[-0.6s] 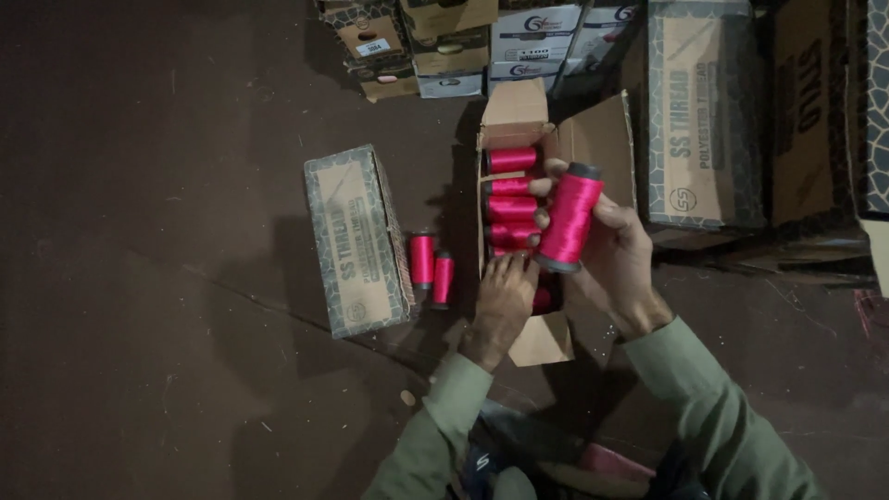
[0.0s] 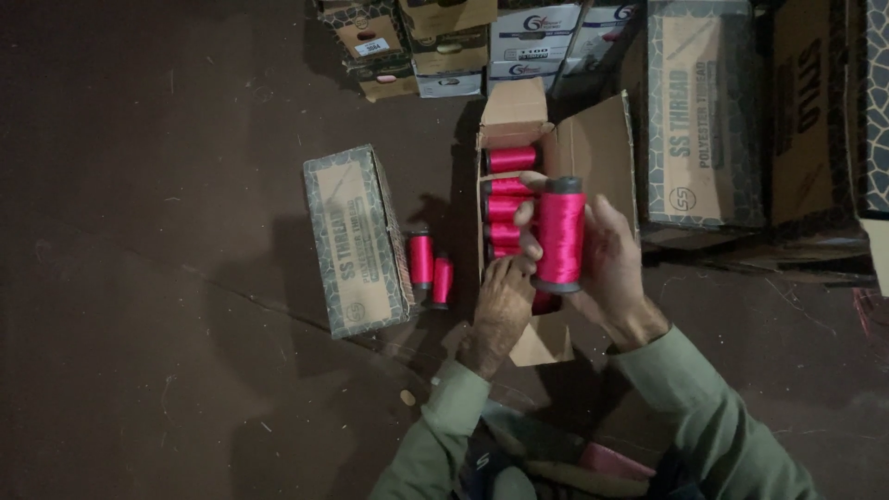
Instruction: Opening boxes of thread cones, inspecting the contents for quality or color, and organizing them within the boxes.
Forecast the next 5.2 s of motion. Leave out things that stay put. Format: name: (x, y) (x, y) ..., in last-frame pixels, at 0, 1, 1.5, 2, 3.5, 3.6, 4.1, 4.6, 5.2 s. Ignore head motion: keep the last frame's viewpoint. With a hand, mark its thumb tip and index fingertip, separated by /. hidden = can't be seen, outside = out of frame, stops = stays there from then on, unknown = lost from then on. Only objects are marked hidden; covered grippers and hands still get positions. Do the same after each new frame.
pink thread spool: (560, 235) (511, 216) (518, 224) (512, 247) stops
pink thread spool: (442, 279) (442, 279) (442, 279) hidden (499, 215) (502, 210) (506, 220) stops
pink thread spool: (420, 260) (420, 260) (420, 260) (420, 260) (420, 256) (419, 256) (438, 227) (565, 187) (503, 194)
left hand: (532, 284)/(534, 275) (524, 288)/(539, 268) (520, 299)/(534, 275) (467, 280)/(476, 264) (434, 274)/(415, 227) (434, 286)/(413, 229) (463, 233)/(418, 201) (540, 234)/(520, 188) (523, 274)/(517, 251)
right hand: (595, 184)/(528, 183) (549, 228)/(527, 198) (525, 259)/(527, 209) (532, 251)/(514, 237) (508, 225)/(491, 200) (510, 230)/(494, 215) (524, 218)/(512, 196) (566, 167)/(578, 156) (499, 217)/(489, 185)

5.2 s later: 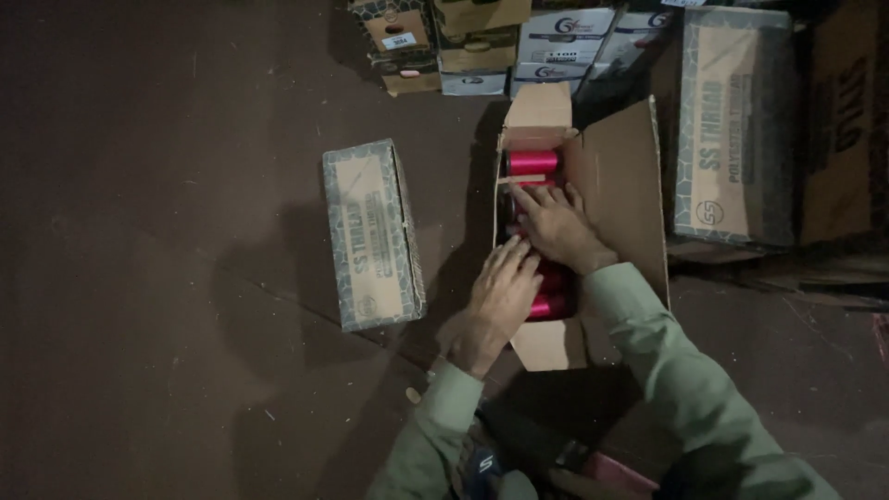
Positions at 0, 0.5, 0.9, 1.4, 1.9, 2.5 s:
left hand: (542, 279)/(537, 256) (503, 285)/(522, 253) (511, 336)/(532, 302) (518, 294)/(526, 266) (518, 112)/(493, 103) (512, 180)/(525, 166)
right hand: (519, 220)/(511, 187) (567, 232)/(550, 201) (629, 245)/(652, 197) (584, 263)/(610, 199) (592, 263)/(631, 189) (533, 259)/(576, 196)

